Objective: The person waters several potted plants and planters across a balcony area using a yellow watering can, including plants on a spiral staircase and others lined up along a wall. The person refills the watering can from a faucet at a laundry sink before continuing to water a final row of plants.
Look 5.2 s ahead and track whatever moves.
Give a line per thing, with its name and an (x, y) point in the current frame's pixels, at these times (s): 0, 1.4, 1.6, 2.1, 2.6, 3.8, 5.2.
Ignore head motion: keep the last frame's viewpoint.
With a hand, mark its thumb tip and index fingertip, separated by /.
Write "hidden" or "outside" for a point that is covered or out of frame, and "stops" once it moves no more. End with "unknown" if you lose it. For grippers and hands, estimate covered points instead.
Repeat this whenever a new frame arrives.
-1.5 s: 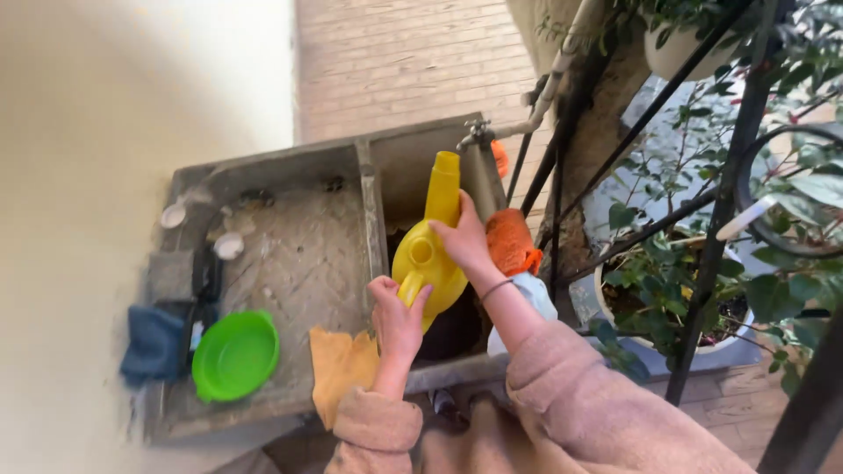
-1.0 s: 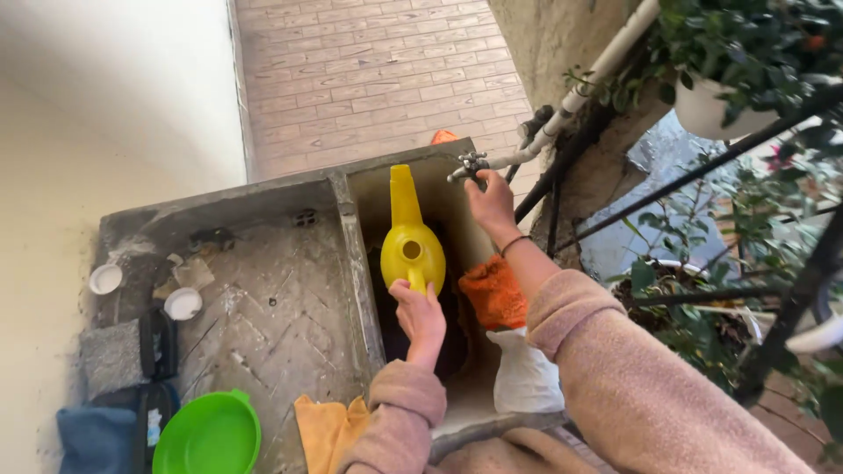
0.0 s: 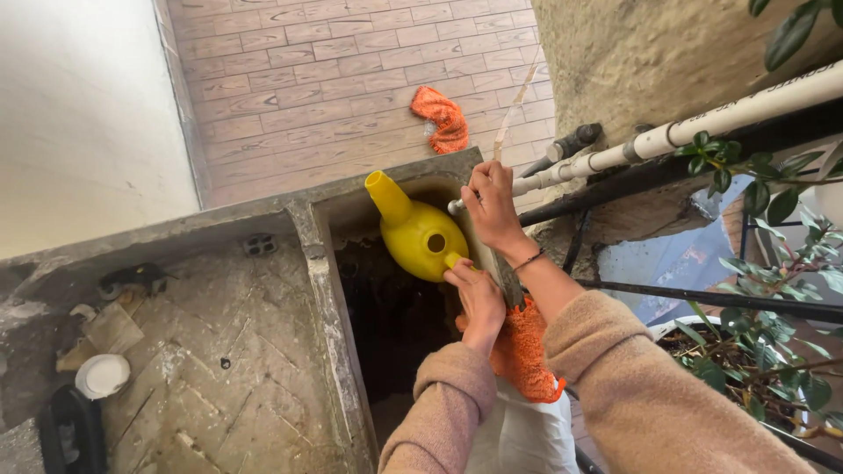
yellow watering can: (424, 240) (408, 280) (410, 257) (409, 239) (414, 232) (405, 234) (406, 234)
left hand: (484, 272)/(467, 259) (393, 236)/(358, 223) (394, 224)/(367, 208) (402, 226)/(368, 218) (404, 215)/(377, 198) (396, 218)/(364, 201) (395, 215)/(364, 199)
right hand: (463, 190)/(472, 193) (440, 284)/(449, 290) (437, 266)/(451, 272) (427, 232)/(456, 211) (445, 244)/(460, 211) (458, 206)/(436, 214) (453, 207)/(429, 217)

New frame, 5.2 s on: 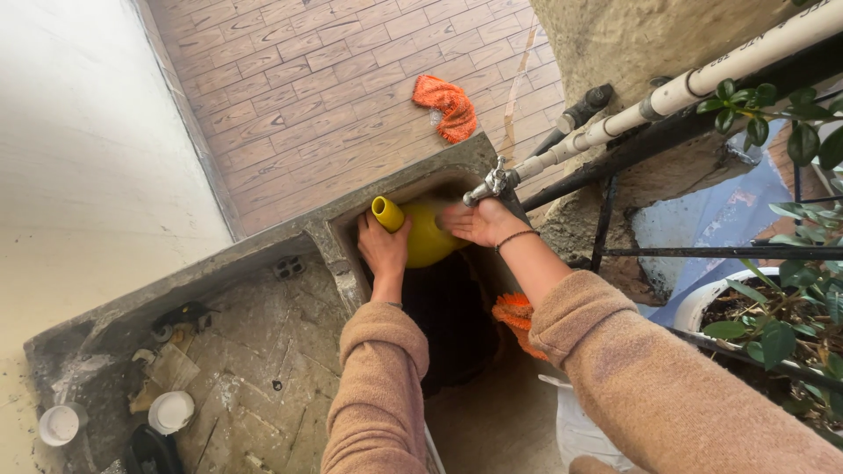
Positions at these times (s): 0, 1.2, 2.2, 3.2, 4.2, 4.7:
yellow watering can: (424, 234) (424, 231) (425, 232) (430, 243) (425, 237) (436, 255)
right hand: (468, 197)/(446, 211) (469, 195)/(447, 212) (471, 195)/(447, 212) (485, 174)/(468, 185) (472, 205)/(461, 206) (459, 280)/(480, 236)

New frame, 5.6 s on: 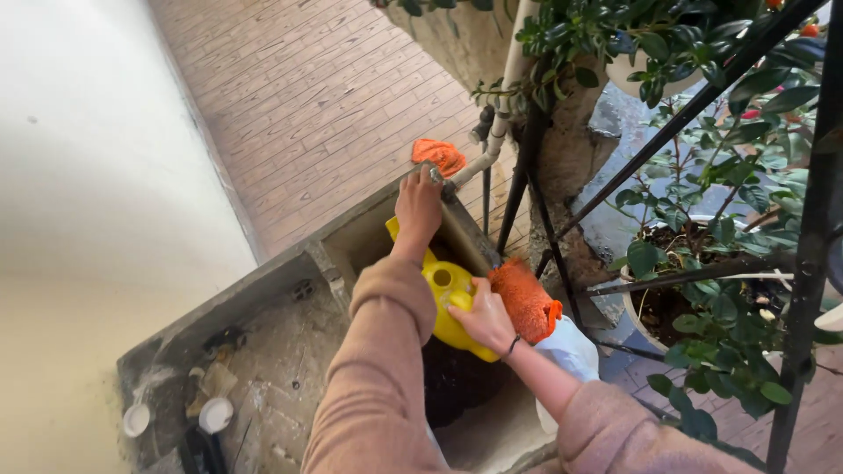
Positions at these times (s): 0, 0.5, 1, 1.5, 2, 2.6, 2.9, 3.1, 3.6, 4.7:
yellow watering can: (445, 298) (439, 298) (419, 370) outside outside outside outside outside outside outside
metal faucet handle: (429, 175) (429, 172) (427, 218) hidden hidden hidden hidden hidden hidden hidden
left hand: (435, 185)/(429, 176) (425, 179)/(431, 182) (332, 379)/(317, 360) unknown
right hand: (451, 307)/(477, 278) (446, 310)/(471, 281) (448, 394)/(457, 335) outside outside outside outside outside outside outside

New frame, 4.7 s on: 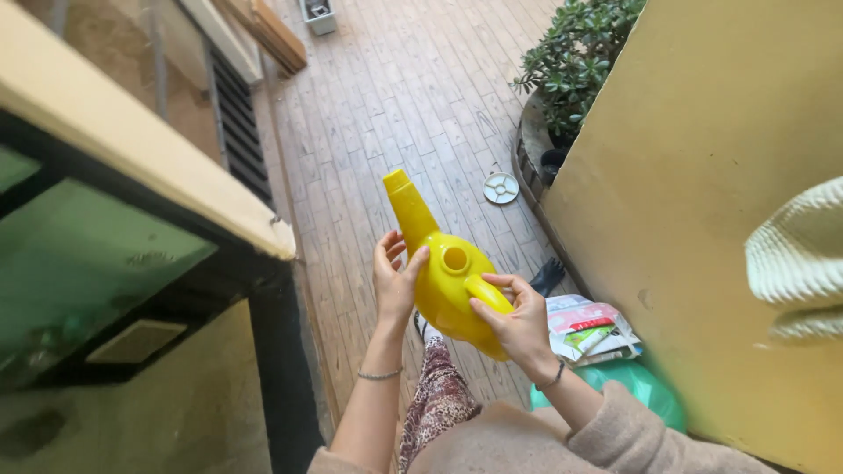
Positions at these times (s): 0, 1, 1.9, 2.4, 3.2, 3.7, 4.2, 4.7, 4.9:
yellow watering can: (450, 282) outside outside outside outside outside outside outside outside
left hand: (425, 249)/(397, 233) outside outside outside outside outside outside outside outside
right hand: (475, 302)/(484, 278) (485, 17)/(503, 15) outside outside outside outside outside outside outside

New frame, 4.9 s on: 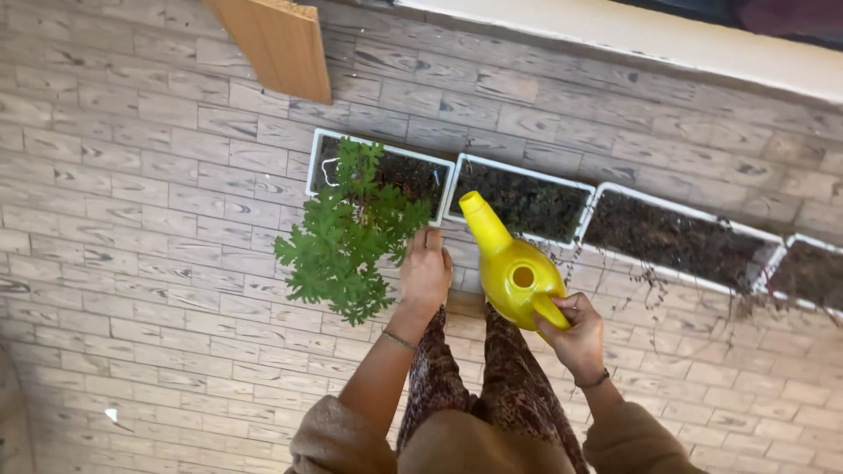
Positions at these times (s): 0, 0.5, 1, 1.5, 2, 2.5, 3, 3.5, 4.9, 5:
yellow watering can: (519, 278) (494, 229) (484, 219) (486, 221) (479, 221) (464, 221) (483, 240) (504, 236) (516, 245) (517, 244)
left hand: (444, 252)/(437, 233) (422, 220)/(410, 194) (391, 238)/(389, 213) (393, 242)/(389, 214) (397, 244)/(387, 216) (398, 243)/(387, 216) (393, 245)/(387, 217) (391, 241)/(384, 215) (402, 244)/(392, 220) (405, 245)/(393, 220)
right hand: (538, 312)/(553, 302) (508, 251)/(520, 239) (495, 239)/(507, 226) (492, 236)/(505, 221) (483, 235)/(496, 218) (469, 238)/(480, 221) (488, 256)/(499, 240) (506, 251)/(519, 236) (516, 261)/(531, 246) (518, 260)/(533, 245)

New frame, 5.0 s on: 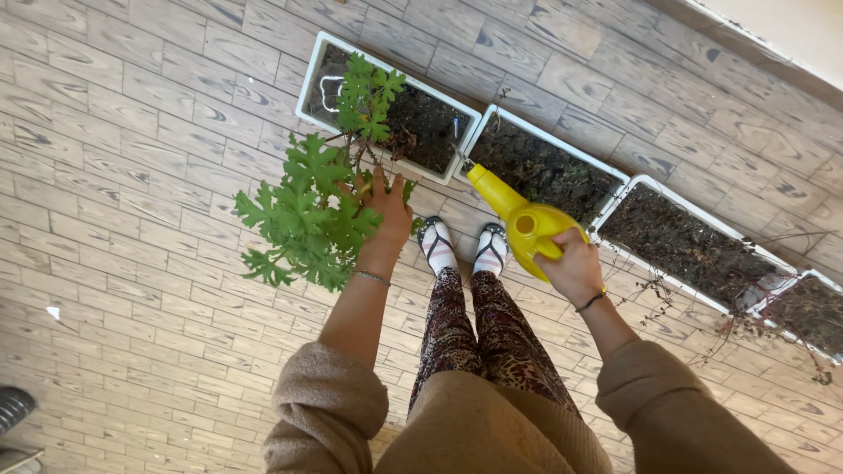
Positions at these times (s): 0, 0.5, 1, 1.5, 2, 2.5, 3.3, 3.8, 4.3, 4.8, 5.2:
yellow watering can: (540, 236) (543, 261) (617, 352) (690, 391) outside outside outside outside outside outside hidden
left hand: (407, 209)/(398, 176) (439, 228)/(437, 190) (494, 270)/(505, 241) (524, 316)/(533, 285) (664, 380)/(683, 328) outside outside outside outside outside outside
right hand: (537, 255)/(558, 241) (556, 295)/(574, 286) (627, 398)/(647, 390) (701, 447)/(717, 446) outside outside outside outside outside unknown

